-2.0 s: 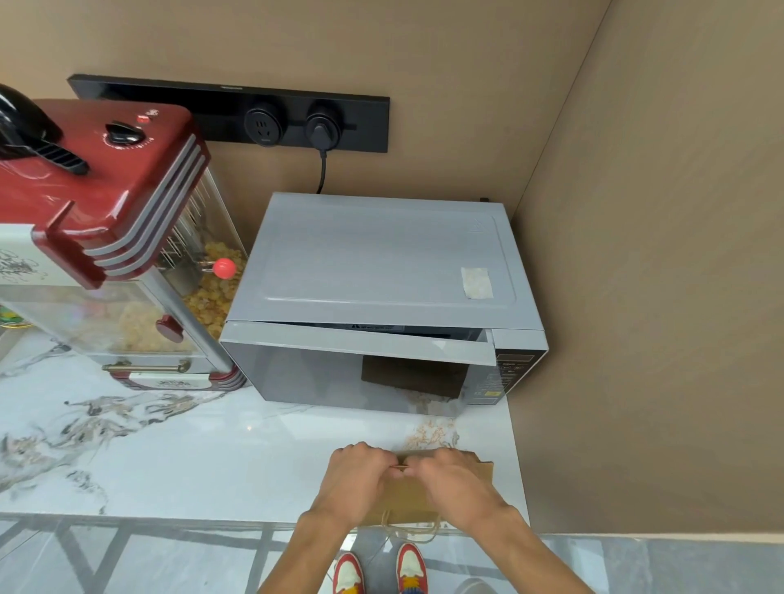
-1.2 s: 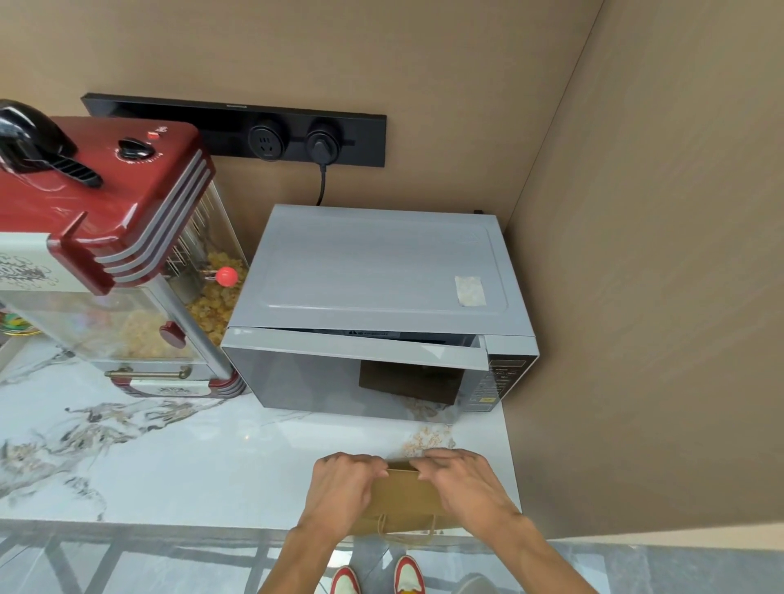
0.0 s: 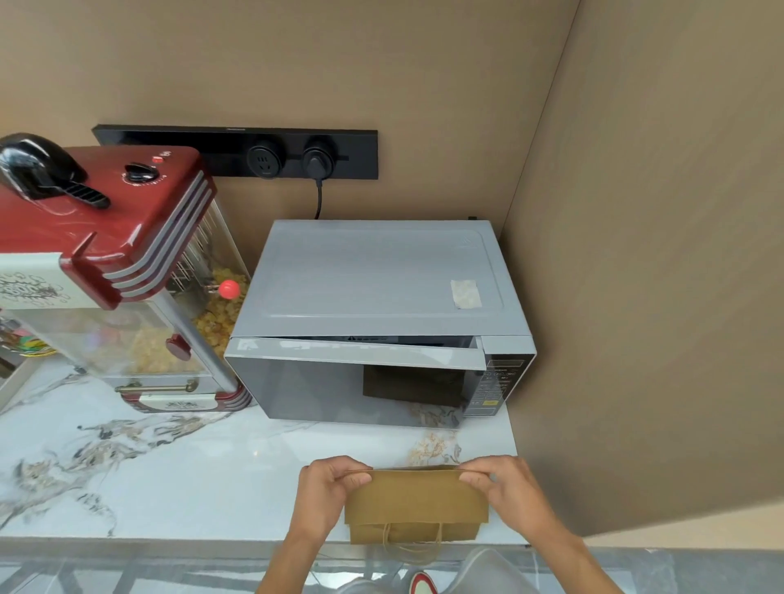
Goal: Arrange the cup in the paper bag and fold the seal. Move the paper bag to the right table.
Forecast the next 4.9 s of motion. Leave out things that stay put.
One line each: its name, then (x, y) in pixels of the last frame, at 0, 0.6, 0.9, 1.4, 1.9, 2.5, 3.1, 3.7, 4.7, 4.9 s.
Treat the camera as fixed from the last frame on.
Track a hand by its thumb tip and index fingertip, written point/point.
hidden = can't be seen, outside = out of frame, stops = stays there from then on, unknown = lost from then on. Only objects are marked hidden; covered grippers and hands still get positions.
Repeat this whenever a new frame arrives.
brown paper bag: (415, 505) (415, 503) (412, 491) (418, 386) (428, 222) (472, 103) (500, 205) outside hidden hidden
left hand: (367, 483)/(375, 481) (361, 496)/(366, 497) (352, 475)/(340, 495) (341, 352)/(314, 378) (309, 156)/(325, 153) outside/(338, 24) (321, 97)/(358, 104) unknown
right hand: (463, 477)/(464, 481) (466, 491)/(488, 508) (471, 472)/(489, 488) (495, 351)/(495, 358) (547, 162)/(530, 161) outside/(613, 47) (690, 83)/(664, 148) unknown

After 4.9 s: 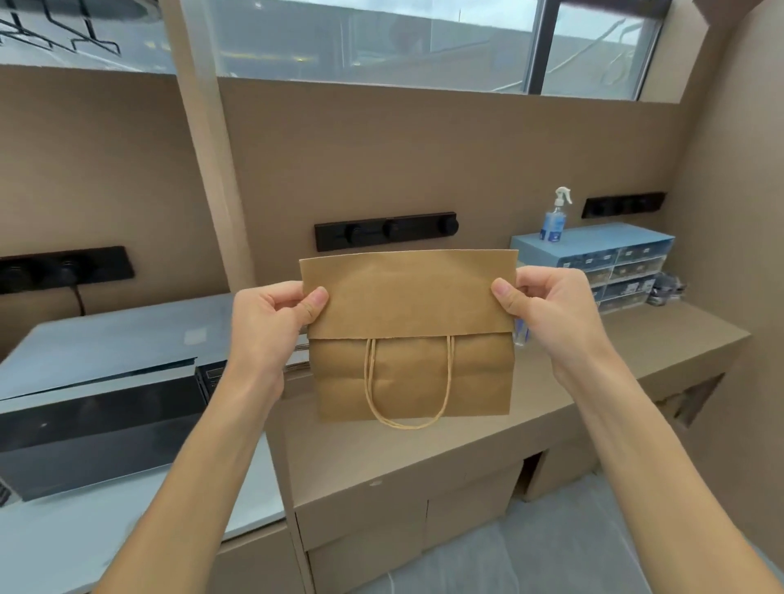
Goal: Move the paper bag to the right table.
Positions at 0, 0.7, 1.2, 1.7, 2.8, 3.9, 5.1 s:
brown paper bag: (410, 334) (425, 286) (409, 305) (415, 345) (413, 384) stops
left hand: (324, 287)/(331, 285) (369, 259)/(372, 257) (365, 296)/(371, 292) (379, 346)/(368, 355) (383, 390)/(382, 380) (392, 376)/(393, 383) (363, 394)/(377, 385)
right hand: (494, 282)/(486, 297) (477, 255)/(471, 257) (445, 286)/(451, 293) (440, 330)/(454, 331) (435, 372)/(431, 365) (414, 384)/(422, 382) (421, 364)/(423, 370)

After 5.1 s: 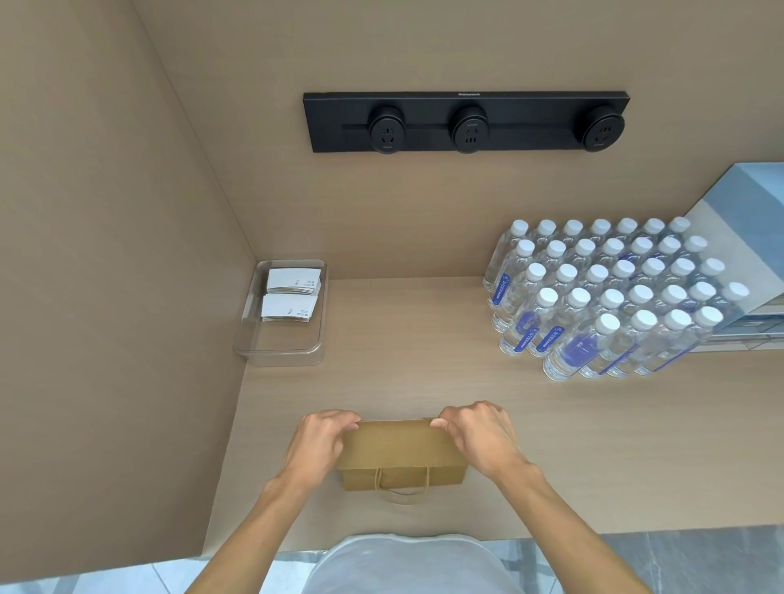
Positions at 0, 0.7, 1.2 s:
left hand: (326, 438)/(352, 428) (345, 429)/(350, 436) (339, 424)/(355, 430)
right hand: (436, 416)/(440, 418) (458, 419)/(468, 435) (478, 426)/(461, 434)

